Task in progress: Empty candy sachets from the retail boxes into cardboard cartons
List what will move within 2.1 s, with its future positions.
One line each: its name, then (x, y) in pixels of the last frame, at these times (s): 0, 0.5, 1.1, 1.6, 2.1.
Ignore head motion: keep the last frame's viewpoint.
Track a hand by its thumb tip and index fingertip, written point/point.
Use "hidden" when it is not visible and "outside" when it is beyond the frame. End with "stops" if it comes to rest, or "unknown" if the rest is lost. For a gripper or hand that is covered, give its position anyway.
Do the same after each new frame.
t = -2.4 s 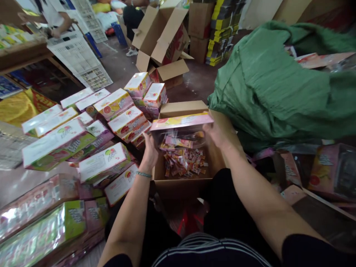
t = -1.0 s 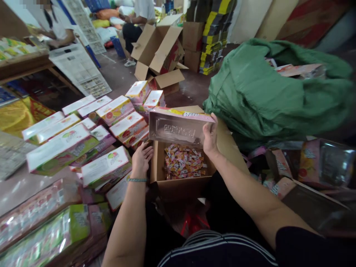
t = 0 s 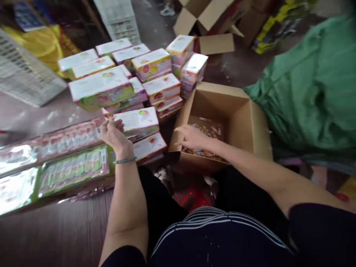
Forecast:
orange-red candy box: (149, 148) (152, 150) (158, 149) (190, 128) (204, 125)
left hand: (113, 118)/(115, 118) (118, 117)/(122, 118) (127, 110)/(130, 113) (161, 104)/(149, 102) (212, 114)/(210, 107)
right hand: (179, 144)/(177, 131) (155, 157)/(151, 141) (155, 166)/(149, 151) (192, 131)/(191, 120) (233, 98)/(211, 109)

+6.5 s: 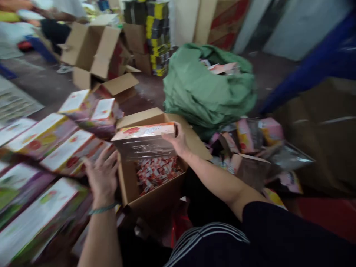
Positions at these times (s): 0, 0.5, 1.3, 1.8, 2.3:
orange-red candy box: (146, 141) (284, 129) hidden hidden hidden
green and pink candy box: (42, 222) (42, 222) (42, 230) (20, 241) (114, 174)
left hand: (82, 156)/(111, 151) (91, 173)/(100, 174) outside (66, 201)/(56, 189) (118, 169)/(126, 164)
right hand: (160, 135)/(168, 124) (253, 124)/(271, 116) (81, 219)/(49, 209) (84, 209)/(88, 193) (130, 152)/(128, 158)

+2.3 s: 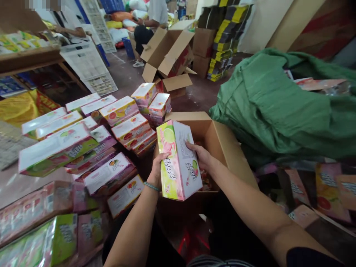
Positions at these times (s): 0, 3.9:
green and pink candy box: (178, 159) (196, 143)
left hand: (170, 154)/(175, 153) (163, 139)/(171, 138)
right hand: (183, 144)/(177, 148) (219, 130)/(212, 125)

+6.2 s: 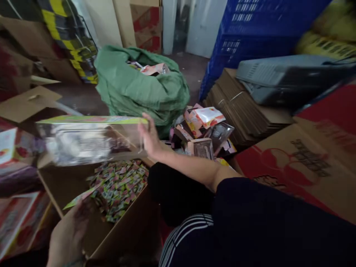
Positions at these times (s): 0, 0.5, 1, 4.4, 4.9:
green and pink candy box: (92, 139) (205, 120) hidden (198, 125) (198, 125)
pink and yellow candy box: outside outside outside (77, 184) (59, 202)
left hand: (88, 203)/(87, 201) (74, 221)/(78, 218) outside (44, 215)/(56, 200) unknown
right hand: (140, 122)/(141, 114) (207, 134)/(212, 125) (148, 190)/(143, 175) (90, 163)/(94, 168) (83, 157)/(91, 164)

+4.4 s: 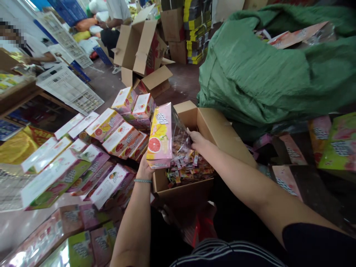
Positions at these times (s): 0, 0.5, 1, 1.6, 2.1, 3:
pink and yellow candy box: (167, 136) (164, 146) (191, 152) outside hidden hidden
white-sided candy box: hidden hidden hidden hidden (137, 216) (145, 202)
right hand: (181, 126)/(182, 132) (191, 122)/(192, 130) (213, 137)/(220, 142) unknown

